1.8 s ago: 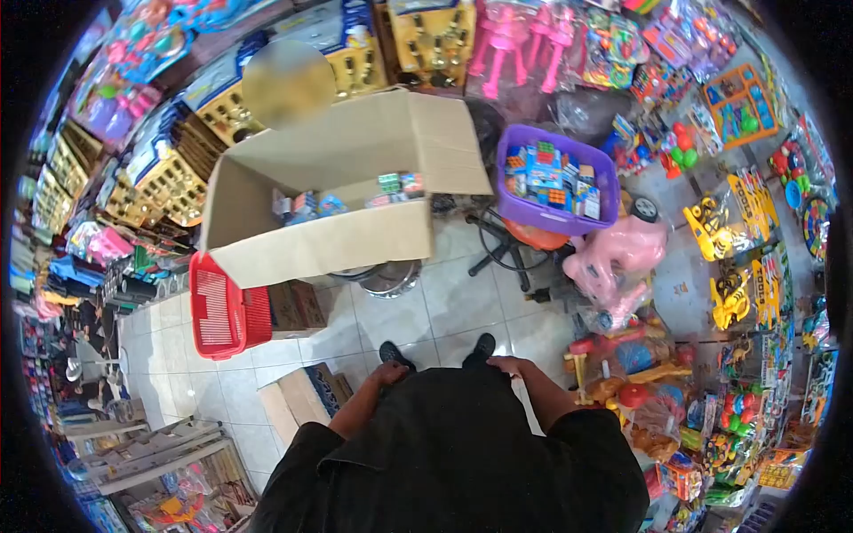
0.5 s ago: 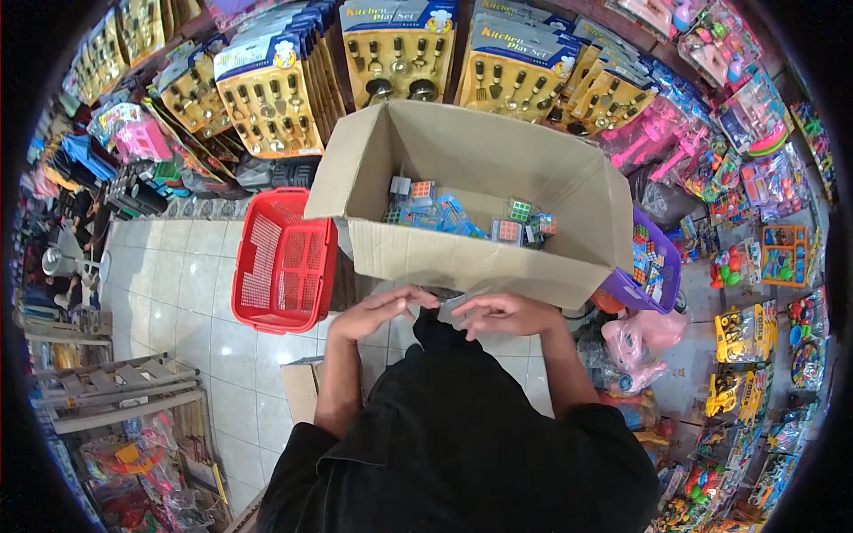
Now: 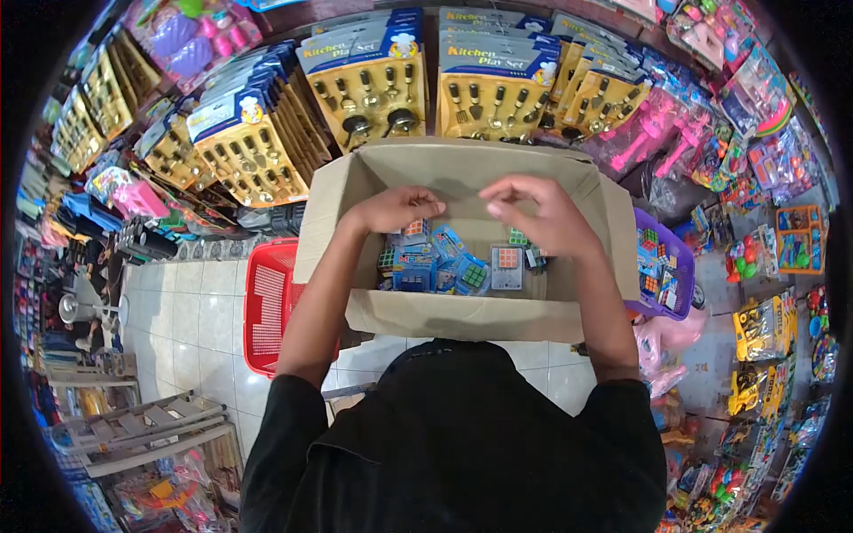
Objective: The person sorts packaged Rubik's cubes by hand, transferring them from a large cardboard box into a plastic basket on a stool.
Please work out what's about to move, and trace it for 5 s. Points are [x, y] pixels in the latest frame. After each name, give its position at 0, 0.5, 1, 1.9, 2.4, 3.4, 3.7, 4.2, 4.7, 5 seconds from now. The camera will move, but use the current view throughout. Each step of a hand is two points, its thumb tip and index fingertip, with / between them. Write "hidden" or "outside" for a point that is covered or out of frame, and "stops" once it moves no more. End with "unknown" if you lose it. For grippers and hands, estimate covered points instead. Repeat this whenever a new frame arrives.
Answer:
blue Magic pack with blue and red cube: [413, 269] [413, 269] [417, 270] [440, 248] [461, 211] [479, 207] [474, 206] [467, 206] [462, 215] [462, 216]
left hand: [441, 210]/[440, 213] [434, 247]/[423, 242] [408, 266]/[390, 245] [426, 259]/[433, 252] [442, 215]/[450, 207] [402, 237]/[392, 229] [399, 236]/[393, 230] [418, 221]/[426, 222] [429, 219]/[440, 211] [431, 216]/[438, 211]
right hand: [493, 208]/[487, 197] [463, 241]/[465, 229] [470, 243]/[472, 233] [469, 241]/[472, 229] [473, 241]/[472, 218] [482, 236]/[489, 208] [484, 239]/[484, 203] [482, 237]/[470, 207] [474, 222]/[459, 205] [473, 218]/[457, 207]

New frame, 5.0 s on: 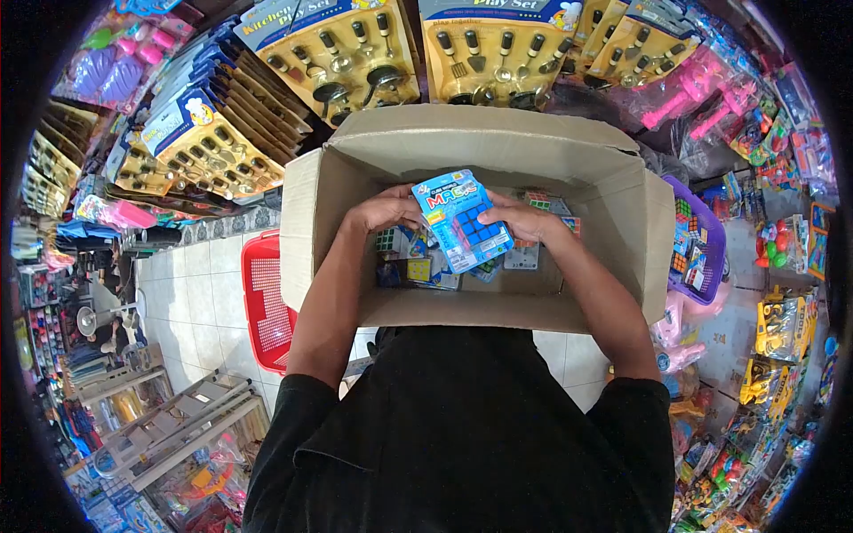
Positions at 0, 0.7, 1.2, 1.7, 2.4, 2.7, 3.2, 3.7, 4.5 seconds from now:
blue Magic pack with blue and red cube: [462, 221] [474, 220] [476, 219] [477, 212] [540, 237] [547, 281] [513, 404] [555, 436] [688, 423]
white Magic pack with orange cube: hidden hidden hidden hidden [492, 211] [495, 245] [468, 355] hidden hidden
white pack with green cube: [392, 240] [399, 238] [403, 236] [410, 215] [432, 238] [449, 270] [414, 409] [480, 485] [661, 430]
left hand: [426, 210]/[435, 197] [410, 259]/[431, 243] [404, 224]/[408, 216] [395, 194]/[398, 188] [420, 180]/[421, 179] [439, 214]/[444, 208] [376, 368]/[396, 358] [458, 457]/[471, 448] [656, 421]/[659, 413]
right hand: [477, 219]/[459, 196] [481, 224]/[468, 192] [481, 227]/[471, 196] [490, 230]/[471, 184] [600, 263]/[545, 187] [599, 316]/[553, 225] [561, 444]/[522, 374] [574, 474]/[572, 421] [689, 444]/[692, 420]

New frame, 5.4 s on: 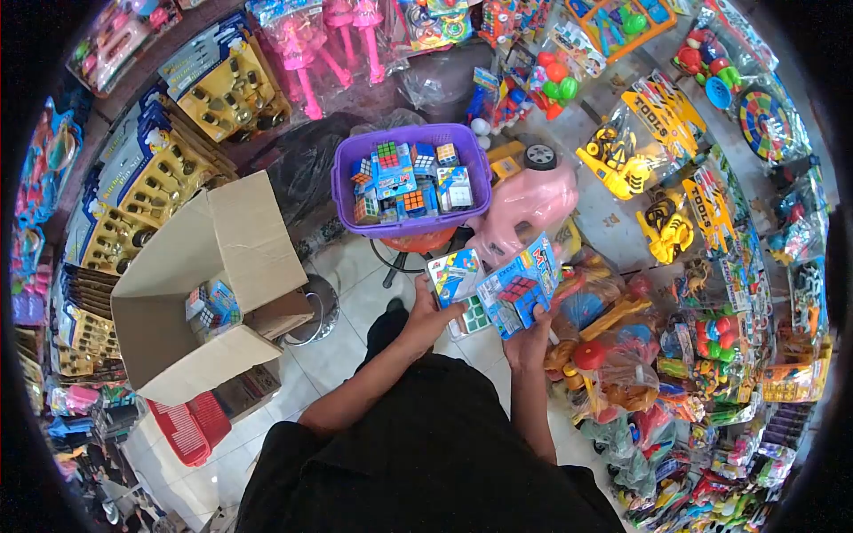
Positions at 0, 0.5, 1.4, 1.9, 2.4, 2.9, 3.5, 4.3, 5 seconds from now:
blue Magic pack with blue and red cube: [520, 286] [493, 199] [463, 151] [464, 143] [466, 145] [464, 150] [449, 157] [406, 193] [406, 187]
white pack with green cube: [461, 292] [440, 220] [373, 204] [369, 204] [370, 200] [366, 202] [366, 199] stops
left hand: [466, 304]/[442, 276] [452, 229]/[432, 209] [370, 201]/[355, 195] [369, 207]/[343, 198] [369, 203]/[361, 184] [378, 206]/[358, 192] [382, 202]/[361, 184] [375, 205]/[370, 180] [381, 208]/[375, 183]
right hand: [541, 306]/[537, 279] [512, 203]/[500, 191] [478, 144]/[473, 140] [483, 133]/[468, 133] [486, 136]/[471, 136] [485, 140]/[470, 139] [469, 147]/[455, 146] [405, 182]/[409, 175] [407, 176]/[407, 175]

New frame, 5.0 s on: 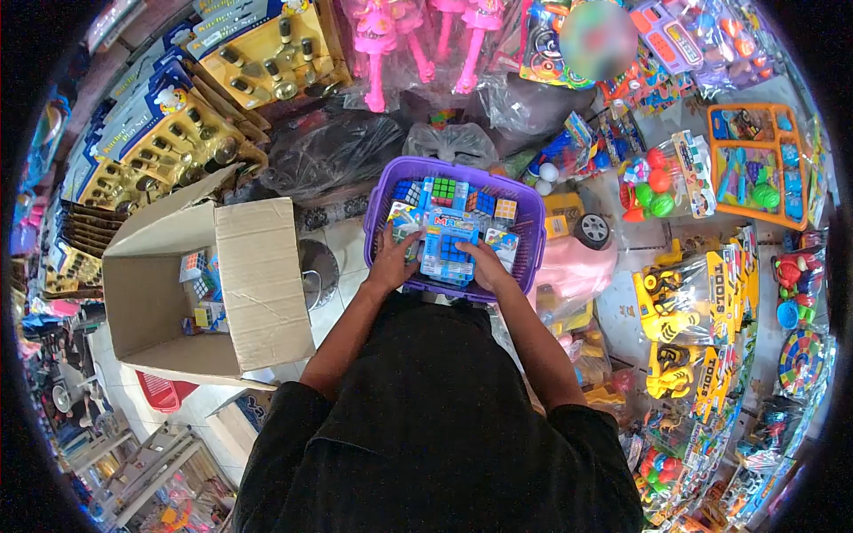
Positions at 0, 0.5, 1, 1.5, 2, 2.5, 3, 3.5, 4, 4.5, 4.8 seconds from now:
blue Magic pack with blue and red cube: [450, 245] [486, 248] [503, 240] [485, 253] stops
left hand: [417, 263]/[420, 233] [424, 264]/[425, 238] [422, 262]/[418, 230] [417, 258]/[412, 230] [414, 262]/[411, 232] [420, 275]/[418, 257] [415, 360]/[410, 350] [386, 411]/[382, 402] [354, 436]/[348, 429] [299, 438]/[293, 427] [287, 439]/[289, 429]
right hand: [458, 245]/[457, 236] [489, 246]/[482, 237] [513, 243]/[515, 236] [494, 261]/[504, 252] [496, 262]/[504, 253] [506, 285]/[508, 276] [455, 374]/[452, 369] [439, 408]/[434, 413] [420, 413]/[420, 409] [357, 402]/[360, 397] [310, 416]/[316, 400]

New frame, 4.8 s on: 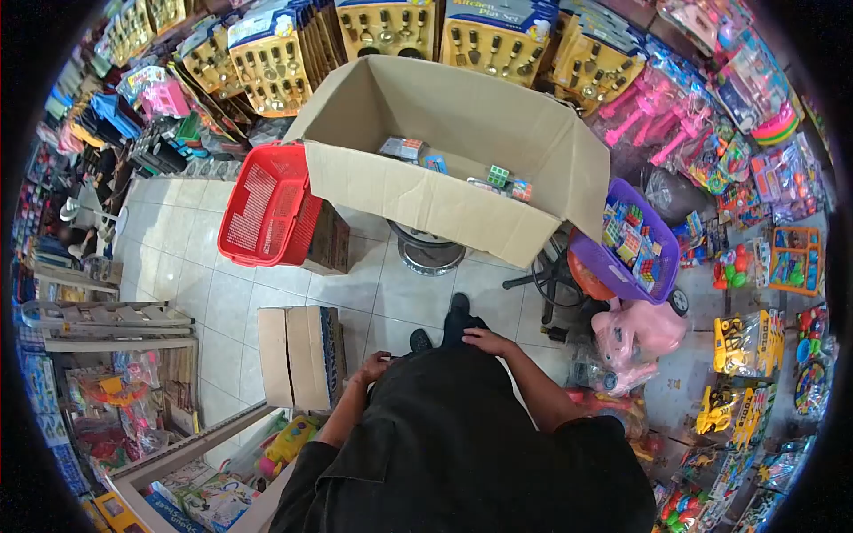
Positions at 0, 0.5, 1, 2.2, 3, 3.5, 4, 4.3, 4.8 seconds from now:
blue Magic pack with white and red cube: [417, 168] [417, 168] [417, 168] [428, 164] [452, 143] [447, 145] [453, 158] [452, 153] [454, 136]
left hand: [397, 362]/[394, 356] [391, 249]/[397, 256] [427, 101]/[425, 104] [411, 174]/[424, 164] [436, 147]/[448, 140] [436, 142]/[452, 135] [404, 166]/[407, 160] [389, 192]/[399, 184] [387, 180]/[394, 171]
right hand: [462, 340]/[464, 331] [432, 268]/[421, 258] [464, 121]/[462, 109] [451, 129]/[464, 128] [458, 144]/[485, 143] [448, 134]/[489, 137] [454, 147]/[480, 138] [453, 147]/[468, 134] [460, 140]/[467, 127]

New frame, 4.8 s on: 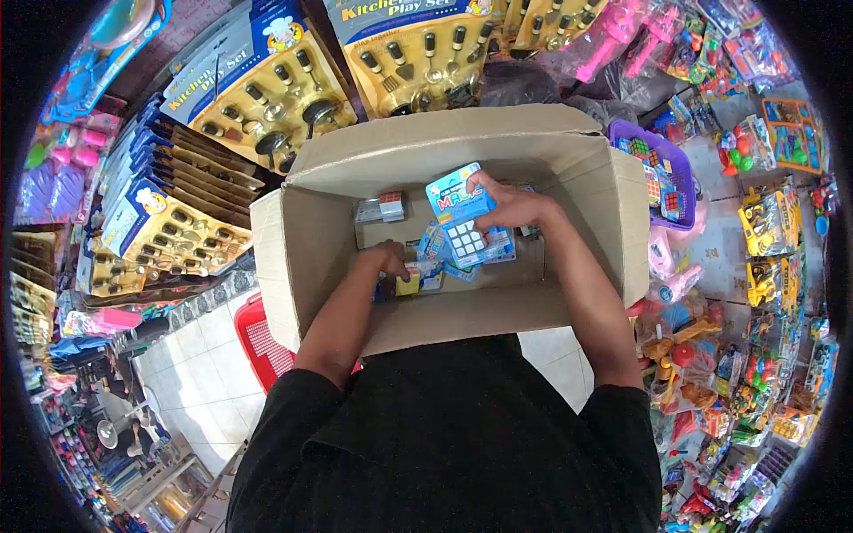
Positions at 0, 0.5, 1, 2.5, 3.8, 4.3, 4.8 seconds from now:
blue Magic pack with white and red cube: [464, 217] [452, 214] [448, 223] [426, 238] [705, 280] [681, 346] [678, 286]
white pack with yellow cube: [418, 273] [415, 238] [413, 238] [393, 246] [679, 290] [680, 327] [682, 265]
blue Magic pack with green and yellow cube: [441, 252] [441, 252] [441, 252] [474, 249] [731, 321] [708, 370] [706, 303]
left hand: [405, 283]/[399, 259] [425, 234]/[430, 223] [426, 235]/[432, 225] [401, 250]/[402, 237] [693, 314]/[690, 286] [674, 356]/[674, 337] [682, 290]/[677, 277]
right hand: [482, 229]/[473, 197] [474, 219]/[469, 186] [464, 228]/[465, 204] [477, 262]/[475, 234] [739, 349]/[740, 304] [704, 402]/[713, 386] [708, 332]/[720, 307]

